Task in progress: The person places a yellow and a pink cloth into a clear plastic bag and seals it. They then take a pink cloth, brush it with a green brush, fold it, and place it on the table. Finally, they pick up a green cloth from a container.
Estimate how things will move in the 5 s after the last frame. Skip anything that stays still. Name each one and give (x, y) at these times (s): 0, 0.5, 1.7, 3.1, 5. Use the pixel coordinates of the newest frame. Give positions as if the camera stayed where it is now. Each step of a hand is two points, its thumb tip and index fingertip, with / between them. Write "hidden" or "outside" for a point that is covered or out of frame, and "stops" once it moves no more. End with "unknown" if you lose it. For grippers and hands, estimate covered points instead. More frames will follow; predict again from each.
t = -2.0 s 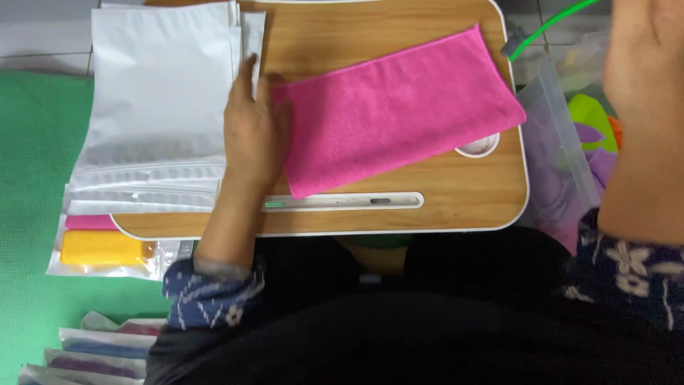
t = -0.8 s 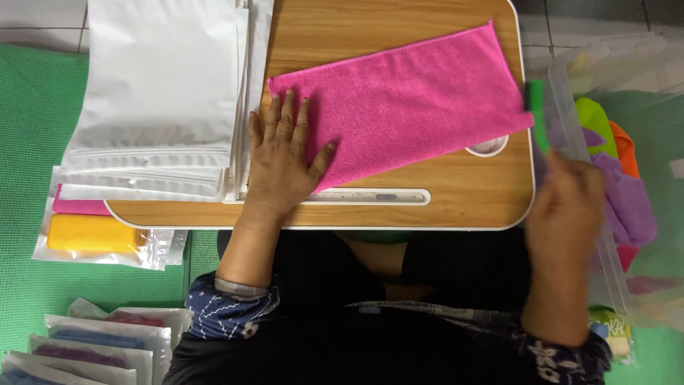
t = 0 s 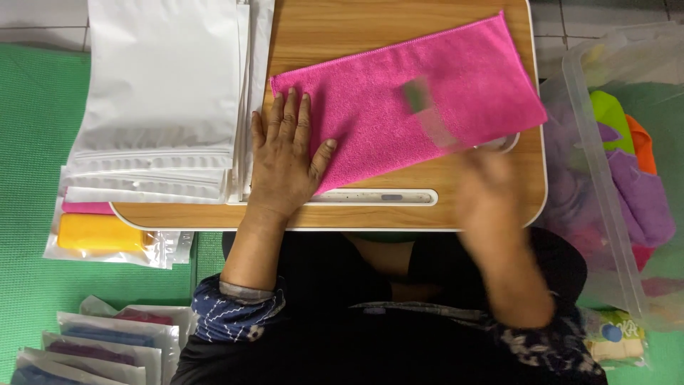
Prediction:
pink microfiber cloth: (406, 104) hidden (399, 102) (410, 106) (414, 2)
green brush with black bristles: (436, 126) (538, 96) (454, 68) (539, 94) hidden
right hand: (467, 185)/(452, 147) (537, 140)/(534, 120) (467, 88)/(466, 88) (556, 145)/(544, 107) unknown

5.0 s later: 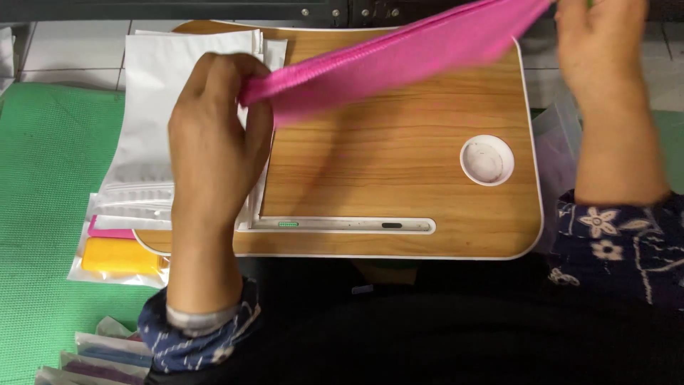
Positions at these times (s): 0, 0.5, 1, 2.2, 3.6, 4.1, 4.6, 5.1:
pink microfiber cloth: (398, 60) (398, 142) (393, 131) stops
green brush with black bristles: hidden (529, 88) (363, 130) (391, 178) (389, 200) (441, 140) (473, 101) (426, 87)
left hand: (255, 106)/(264, 82) (340, 220)/(323, 197) (341, 182)/(309, 141) (363, 206)/(309, 141) (367, 216)/(316, 141) (368, 217)/(318, 142) (368, 215)/(316, 141) (367, 214)/(323, 142)

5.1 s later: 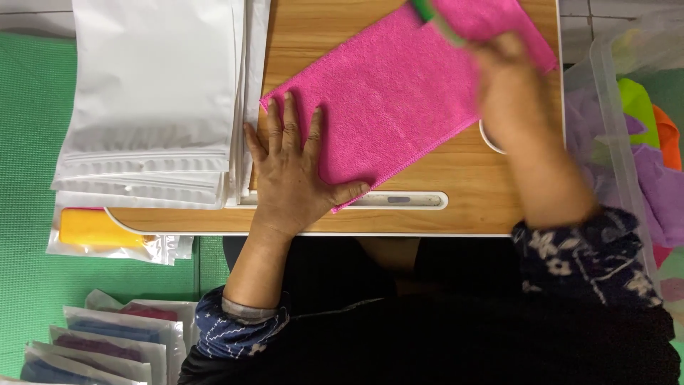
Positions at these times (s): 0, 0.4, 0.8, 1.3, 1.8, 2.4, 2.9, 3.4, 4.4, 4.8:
pink microfiber cloth: (406, 90) (409, 89) (414, 94) (383, 114) (371, 142) (382, 111) (388, 101) (390, 98) stops
green brush with black bristles: (449, 32) (447, 67) (562, 52) (525, 64) stops
left hand: (372, 188)/(321, 102) (364, 151)/(335, 87) (288, 83)/(293, 80) (270, 168)/(284, 145) (284, 224)/(288, 199) (313, 159)/(295, 102) (316, 130)/(326, 89) (323, 121)/(328, 80) (400, 143)/(382, 86) (398, 139)/(380, 86)
right hand: (488, 77)/(458, 44) (493, 104)/(471, 74) (579, 93)/(572, 55) (455, 153)/(467, 102) (395, 246)/(360, 244) (432, 148)/(433, 105) (428, 152)/(441, 106) (430, 140)/(440, 100) (414, 146)/(403, 116) (410, 44)/(412, 10)

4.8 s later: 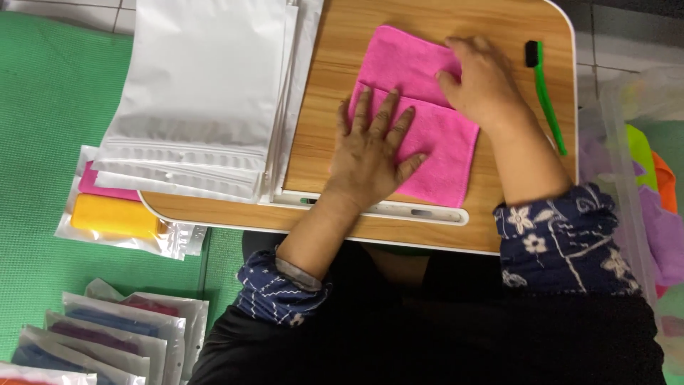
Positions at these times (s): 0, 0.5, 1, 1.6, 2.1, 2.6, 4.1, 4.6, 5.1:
pink microfiber cloth: (419, 113) (407, 123) (408, 143) (410, 143) (417, 129) (413, 144) (518, 34) (512, 23) (517, 26)
green brush with black bristles: (545, 98) (545, 98) (545, 98) (545, 98) (545, 98) (545, 98) (545, 98) (547, 76) (576, 83)
left hand: (429, 155)/(413, 106) (385, 115)/(365, 76) (362, 113)/(369, 95) (349, 101)/(358, 92) (340, 96)/(357, 79) (342, 141)/(356, 125) (453, 46)/(437, 31) (460, 22)/(454, 12) (460, 20)/(461, 9)
right hand: (442, 72)/(446, 43) (438, 108)/(428, 77) (428, 165)/(420, 151) (464, 144)/(456, 131) (467, 126)/(471, 112) (461, 165)/(465, 147) (565, 49)/(611, 32) (542, 106)/(550, 88) (581, 126)/(583, 104)

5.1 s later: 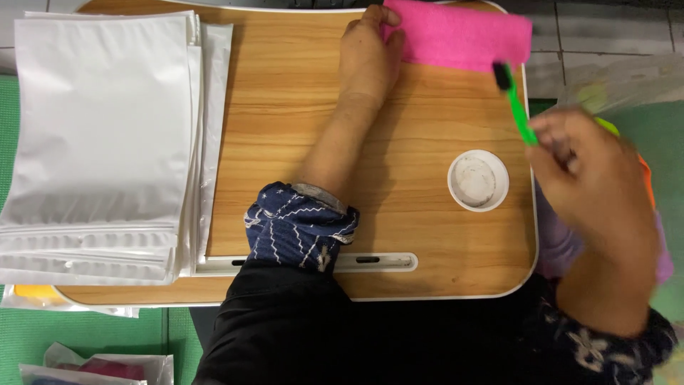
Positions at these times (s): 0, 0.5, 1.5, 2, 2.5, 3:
pink microfiber cloth: (457, 36) (462, 30) (458, 16) stops
green brush with black bristles: (518, 111) (481, 60) (486, 67) stops
lime green cloth: (607, 126) (607, 126) (607, 126) (592, 148) outside (470, 192)
left hand: (395, 35)/(395, 23) (413, 43)/(402, 3) (604, 237)/(615, 209) (607, 237)/(619, 209) (656, 196)/(647, 164) (434, 194)/(428, 145)
right hand: (532, 154)/(531, 129) (473, 97)/(481, 69) (601, 203)/(595, 198) (602, 181)/(610, 183) outside (514, 305)/(510, 306)

